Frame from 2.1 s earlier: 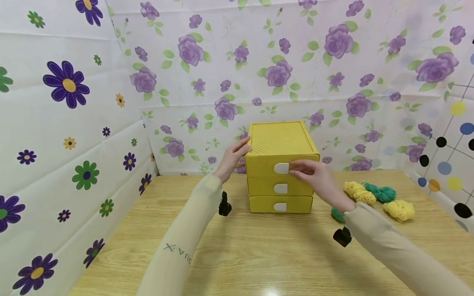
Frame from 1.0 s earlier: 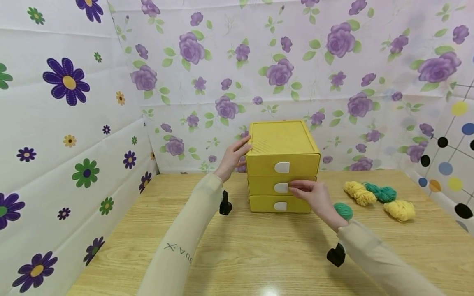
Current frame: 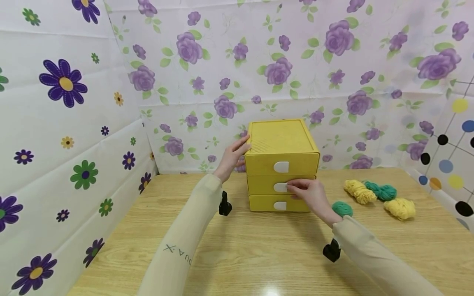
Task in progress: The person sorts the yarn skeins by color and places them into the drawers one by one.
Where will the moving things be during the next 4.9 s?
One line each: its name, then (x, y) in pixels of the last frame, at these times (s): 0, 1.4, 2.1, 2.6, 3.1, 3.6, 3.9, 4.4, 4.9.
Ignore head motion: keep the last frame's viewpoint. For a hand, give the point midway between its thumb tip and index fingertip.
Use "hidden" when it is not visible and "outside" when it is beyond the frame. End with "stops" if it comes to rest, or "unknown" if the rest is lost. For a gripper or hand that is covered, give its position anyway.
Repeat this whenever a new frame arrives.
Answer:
yellow drawer with white tab: (281, 186) (281, 195) (281, 200) (282, 204) (283, 208) stops
right hand: (283, 185) (284, 193) (286, 199) (286, 206) (288, 209) (288, 211) (289, 210) (297, 204) (313, 190)

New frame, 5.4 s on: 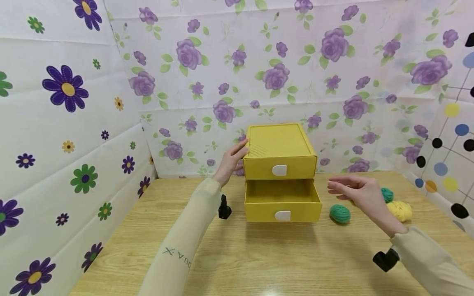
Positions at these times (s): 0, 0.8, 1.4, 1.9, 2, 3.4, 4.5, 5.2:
long twisted yellow yarn skein: (358, 194) (358, 194) (358, 194) (355, 194) (355, 194) (355, 190) (343, 169) (342, 165)
right hand: (326, 181) (344, 178) (350, 184) (350, 190) (351, 190) (357, 188) (350, 170) (355, 164)

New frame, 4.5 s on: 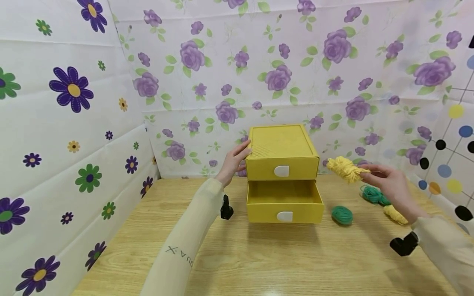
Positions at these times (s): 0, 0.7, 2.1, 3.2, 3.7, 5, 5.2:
long twisted yellow yarn skein: (345, 169) (345, 165) (298, 181) (273, 187) (270, 188) (276, 194) (276, 194)
right hand: (353, 171) (358, 165) (312, 175) (283, 181) (280, 181) (320, 174) (332, 173)

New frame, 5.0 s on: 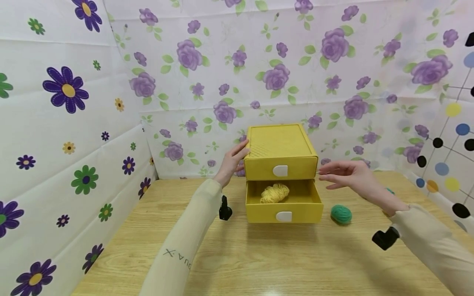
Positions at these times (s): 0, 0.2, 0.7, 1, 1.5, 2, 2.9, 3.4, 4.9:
short pale yellow yarn skein: (398, 211) (398, 211) (398, 211) (398, 211) (398, 211) (398, 211) (396, 212) (392, 202) (341, 180)
right hand: (319, 173) (331, 173) (363, 177) (379, 181) (392, 189) (392, 202) (390, 206) (385, 197) (339, 176)

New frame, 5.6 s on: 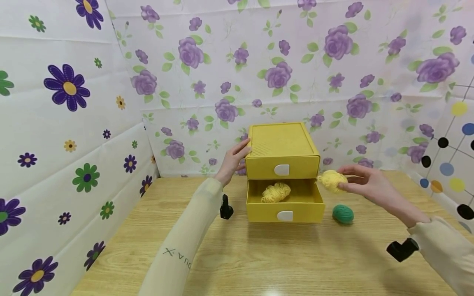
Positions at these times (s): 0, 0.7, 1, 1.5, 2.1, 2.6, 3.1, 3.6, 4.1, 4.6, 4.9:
yellow drawer with white tab: (285, 213) (285, 213) (285, 213) (285, 213) (285, 213) (285, 213) (285, 212) (283, 209) (282, 202) (282, 195) (282, 193)
short pale yellow yarn skein: (333, 181) (311, 184) (308, 185) (296, 197) (296, 197) (296, 197) (296, 197) (296, 197) (296, 197) hidden hidden
right hand: (332, 178) (311, 180) (309, 181) (312, 178) (296, 207) (291, 214) (288, 213) (287, 209) (285, 201) (283, 194) (283, 191)

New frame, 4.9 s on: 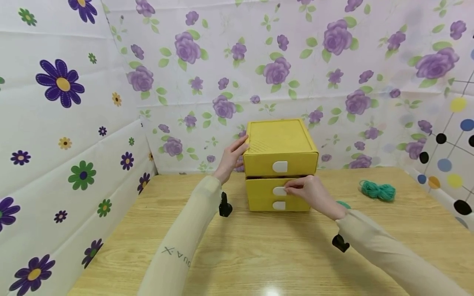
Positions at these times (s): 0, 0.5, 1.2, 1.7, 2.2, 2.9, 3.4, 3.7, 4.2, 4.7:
yellow drawer with white tab: (279, 206) (279, 206) (279, 206) (279, 206) (279, 203) (279, 208) (280, 216) (280, 220) (280, 226) (281, 227)
right hand: (281, 188) (280, 186) (283, 191) (284, 198) (282, 203) (282, 208) (284, 216) (284, 221) (285, 226) (286, 228)

